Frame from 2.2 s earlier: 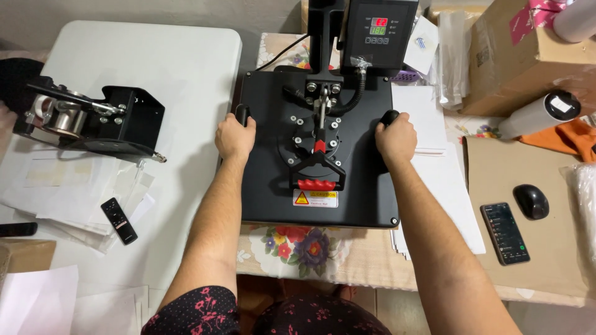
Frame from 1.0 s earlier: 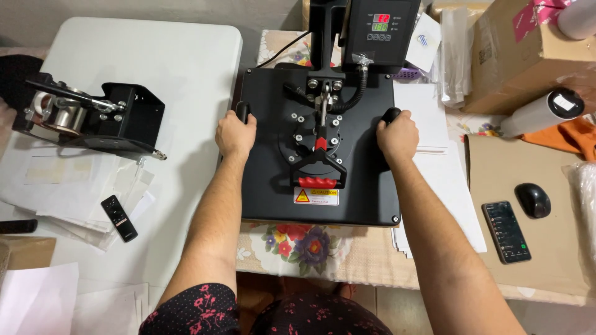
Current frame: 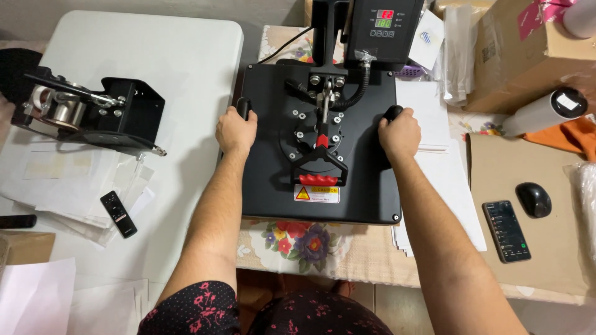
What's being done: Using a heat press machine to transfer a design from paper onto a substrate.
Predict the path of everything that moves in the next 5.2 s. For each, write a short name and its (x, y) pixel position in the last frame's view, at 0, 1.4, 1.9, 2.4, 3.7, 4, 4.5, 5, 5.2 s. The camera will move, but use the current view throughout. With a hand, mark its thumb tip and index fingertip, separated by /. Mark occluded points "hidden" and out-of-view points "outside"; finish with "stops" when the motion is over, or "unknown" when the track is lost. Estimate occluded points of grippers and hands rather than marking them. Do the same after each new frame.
right hand: (387, 120)/(401, 119) (392, 119)/(397, 119) (392, 120)/(396, 121) (389, 121)/(397, 124) (390, 113)/(406, 116) (388, 112)/(403, 114) (391, 110)/(400, 113) (383, 109)/(404, 115) (379, 121)/(406, 99)

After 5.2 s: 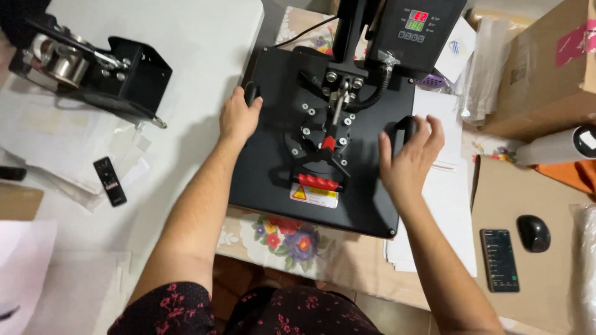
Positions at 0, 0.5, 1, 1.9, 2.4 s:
left hand: (259, 99)/(244, 96) (259, 100)/(249, 99) (254, 112)/(247, 101) (252, 111)/(246, 101) (258, 106)/(243, 96)
right hand: (384, 136)/(417, 118) (280, 179)/(306, 183) (279, 181)/(304, 187) (283, 182)/(312, 183) (279, 181)/(310, 187)

